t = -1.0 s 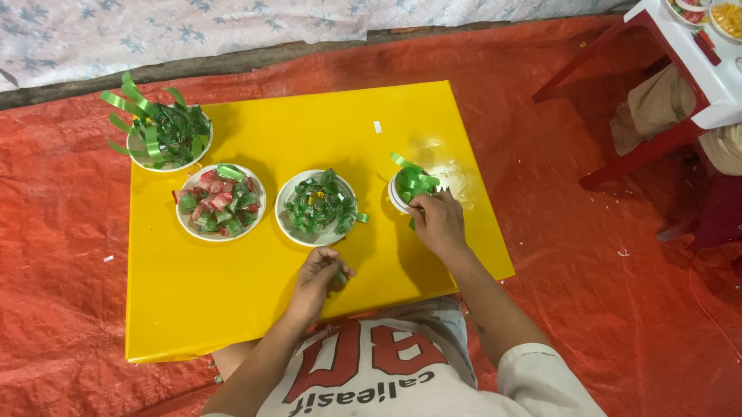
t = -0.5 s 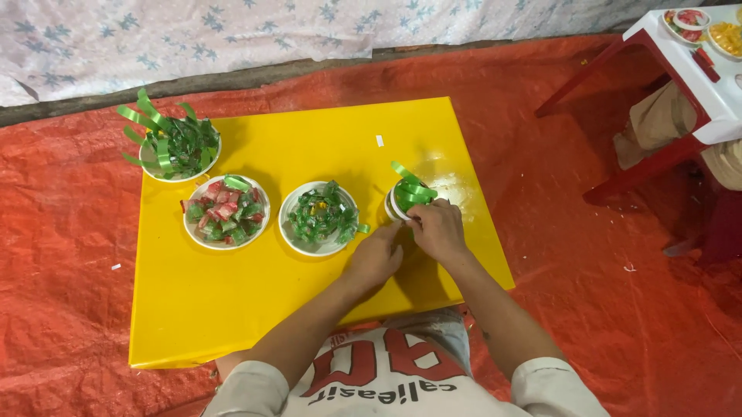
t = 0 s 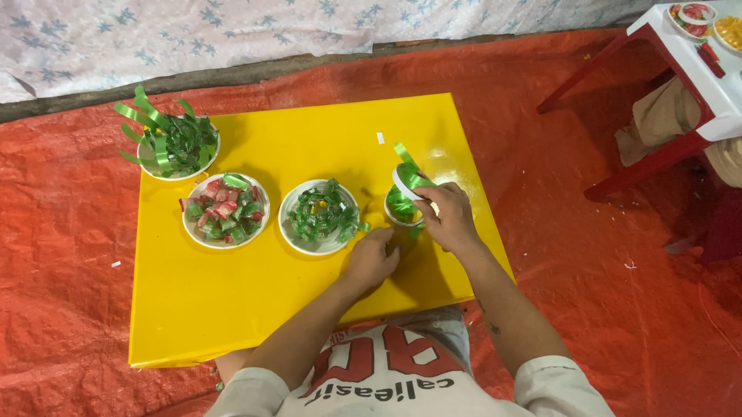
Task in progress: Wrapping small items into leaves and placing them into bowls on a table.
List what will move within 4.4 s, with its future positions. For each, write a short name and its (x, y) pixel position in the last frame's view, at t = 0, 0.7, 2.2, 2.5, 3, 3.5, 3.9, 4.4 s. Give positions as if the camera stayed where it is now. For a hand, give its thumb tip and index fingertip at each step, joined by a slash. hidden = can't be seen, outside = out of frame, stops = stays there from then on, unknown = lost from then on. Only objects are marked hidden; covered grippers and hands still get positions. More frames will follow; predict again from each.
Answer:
white tape roll: (408, 185) (396, 202) (384, 242) (387, 251) (366, 274) (360, 277) (358, 285) (361, 294)
red thread snips: (450, 219) (450, 219) (450, 219) (450, 219) (449, 222) (463, 225) (404, 264) (380, 277)
small folded green ribbon piece: hidden (372, 235) (369, 269) (364, 269) (343, 269) (333, 272) (334, 273) hidden
left hand: (397, 248)/(395, 232) (391, 231)/(387, 216) (388, 269)/(380, 247) (383, 264)/(387, 248) (367, 263)/(366, 257) (356, 275)/(356, 263) (357, 269)/(362, 260) (353, 272)/(364, 264)
right hand: (416, 203)/(415, 196) (400, 226)/(397, 224) (384, 249)/(380, 246) (388, 256)/(387, 251) (437, 231)/(446, 217) (461, 234)/(471, 208) (402, 269)/(399, 247) (383, 278)/(378, 263)

